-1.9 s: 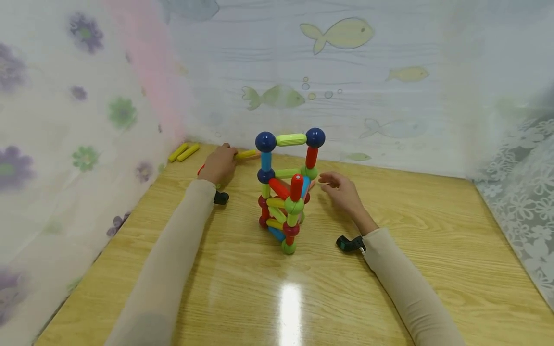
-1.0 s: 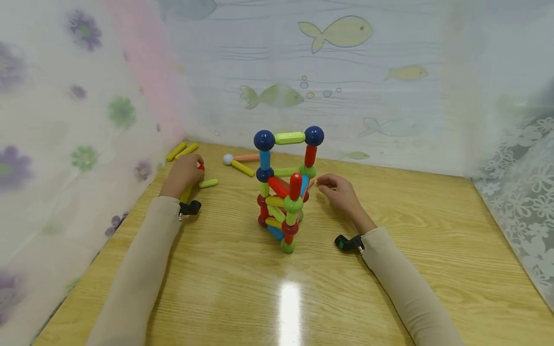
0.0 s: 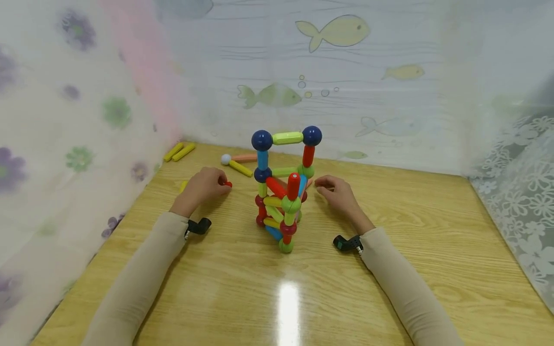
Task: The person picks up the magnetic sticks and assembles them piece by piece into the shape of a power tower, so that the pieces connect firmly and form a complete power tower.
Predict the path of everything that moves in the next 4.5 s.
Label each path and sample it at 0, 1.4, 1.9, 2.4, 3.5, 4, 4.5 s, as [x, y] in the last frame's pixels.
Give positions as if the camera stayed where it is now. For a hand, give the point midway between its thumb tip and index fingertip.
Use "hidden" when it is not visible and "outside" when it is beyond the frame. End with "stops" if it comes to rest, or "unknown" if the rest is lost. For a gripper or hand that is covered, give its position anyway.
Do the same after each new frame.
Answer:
white magnetic ball: [226, 160] [216, 135] [234, 129] [278, 157] [296, 168] stops
left hand: [226, 184] [218, 132] [230, 129] [273, 156] [283, 167] [223, 139] [227, 179]

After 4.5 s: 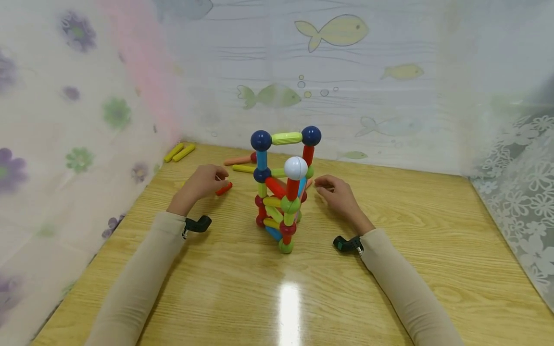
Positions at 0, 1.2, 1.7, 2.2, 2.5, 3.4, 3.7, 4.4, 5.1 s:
magnetic stick and ball tower: [284, 191] [284, 191] [284, 191] [284, 191] [284, 191] [283, 193] [282, 193] [281, 192] [273, 195]
white magnetic ball: [295, 168] [295, 168] [295, 168] [295, 168] [295, 168] [295, 173] [290, 173] [290, 172] [257, 173]
short red magnetic stick: [224, 188] [221, 150] [231, 128] [275, 142] [278, 150] [278, 158] [276, 158] [276, 157] [257, 155]
left hand: [227, 179] [221, 151] [228, 127] [269, 135] [273, 142] [265, 151] [266, 162] [269, 171] [261, 166]
right hand: [314, 185] [313, 186] [328, 160] [328, 163] [312, 172] [301, 178] [297, 180] [287, 186] [319, 161]

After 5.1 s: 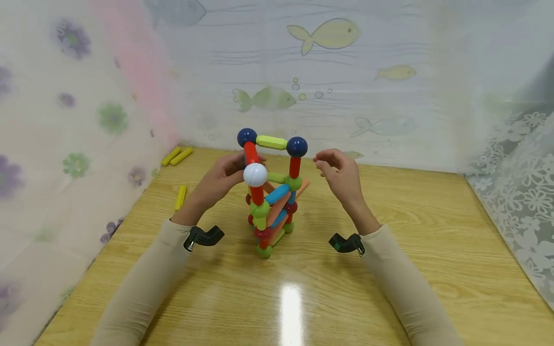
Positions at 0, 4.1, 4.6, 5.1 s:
magnetic stick and ball tower: [271, 195] [241, 194] stops
white magnetic ball: [255, 174] [212, 175] stops
short red magnetic stick: [251, 154] [212, 154] stops
right hand: [313, 160] [277, 183] stops

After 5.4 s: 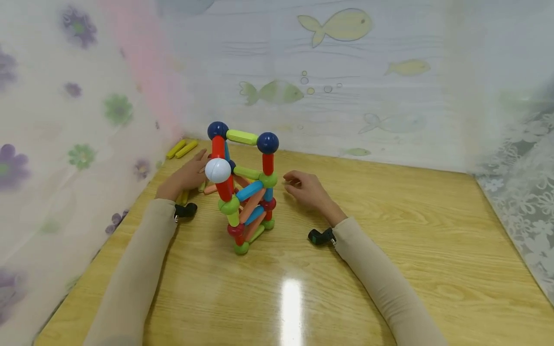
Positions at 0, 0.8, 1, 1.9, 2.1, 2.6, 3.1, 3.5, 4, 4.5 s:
magnetic stick and ball tower: [246, 189] [246, 189] [246, 189] [246, 189] [246, 189] [246, 189] [246, 189] [247, 189] [263, 179] [266, 181]
white magnetic ball: [217, 170] [217, 170] [217, 170] [217, 170] [217, 170] [217, 170] [217, 170] [217, 168] [233, 147] [236, 148]
short red magnetic stick: [218, 147] [218, 147] [218, 147] [218, 147] [218, 147] [218, 147] [218, 147] [219, 146] [251, 131] [255, 134]
short lime green magnetic stick: hidden [197, 141] [189, 122] [238, 145] [244, 149] [246, 155] [245, 156] [244, 156] [263, 147] [265, 151]
left hand: [211, 163] [196, 143] [189, 122] [230, 147] [239, 154] [241, 158] [231, 149] [236, 187] [257, 177] [261, 196]
right hand: [282, 182] [283, 183] [283, 184] [283, 184] [283, 184] [283, 185] [277, 153] [259, 185] [274, 192] [308, 175]

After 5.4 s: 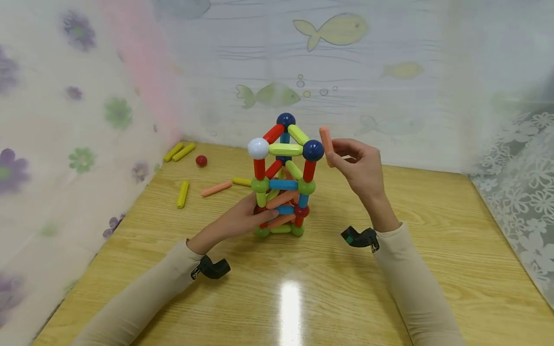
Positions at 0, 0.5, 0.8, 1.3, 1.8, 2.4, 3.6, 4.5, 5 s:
white magnetic ball: [258, 148] [264, 148] [264, 148] [264, 149] [264, 149] [266, 149] [266, 149] [273, 157] [274, 157]
short lime green magnetic stick: [286, 149] [291, 150] [291, 150] [291, 149] [291, 149] [293, 149] [293, 149] [299, 151] [300, 151]
long orange magnetic stick: [327, 146] [318, 162] [295, 173] [286, 177] [286, 171] [291, 170] [291, 170] [297, 171] [298, 172]
long orange magnetic stick: [216, 188] [216, 188] [216, 188] [216, 188] [216, 188] hidden [221, 186] [243, 166] [258, 154]
left hand: [280, 202] [285, 202] [271, 181] [270, 179] [269, 180] [250, 167] [219, 189] [242, 171] [257, 160]
right hand: [326, 148] [320, 166] [299, 179] [291, 183] [290, 179] [309, 172] [310, 176] [291, 194] [292, 195]

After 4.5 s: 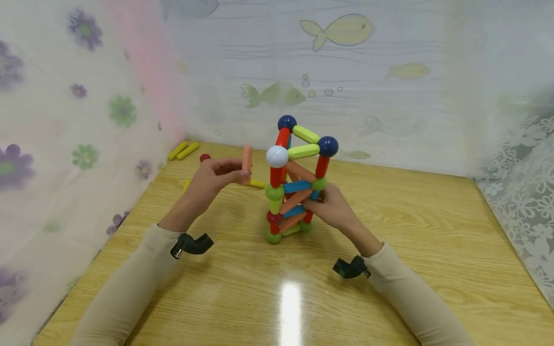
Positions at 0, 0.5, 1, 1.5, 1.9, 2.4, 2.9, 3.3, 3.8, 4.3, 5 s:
magnetic stick and ball tower: [296, 181] [296, 181] [297, 181] [296, 182] [296, 181] [294, 182] [281, 178] [286, 177] stops
white magnetic ball: [277, 157] [278, 157] [277, 157] [278, 159] [278, 159] [273, 156] [257, 126] [269, 119] stops
short red magnetic stick: [282, 137] [283, 137] [283, 137] [282, 139] [282, 139] [280, 139] [282, 126] [291, 128] stops
short lime green magnetic stick: [303, 151] [304, 151] [303, 151] [304, 153] [304, 152] [300, 153] [271, 139] [270, 133] stops
long orange magnetic stick: [300, 171] [301, 171] [300, 171] [302, 172] [301, 172] [297, 172] [269, 158] hidden hidden hidden hidden
long orange magnetic stick: [247, 164] [262, 153] [269, 153] hidden hidden hidden hidden [282, 169] stops
long yellow magnetic stick: [256, 184] [256, 184] [256, 184] [256, 184] [256, 184] [256, 184] [256, 184] [256, 184] [256, 184] [256, 184] [236, 172]
left hand: [246, 169] [261, 159] [270, 164] [276, 165] [267, 161] [274, 185] [259, 175] [258, 171] [238, 166] [232, 175] [234, 177]

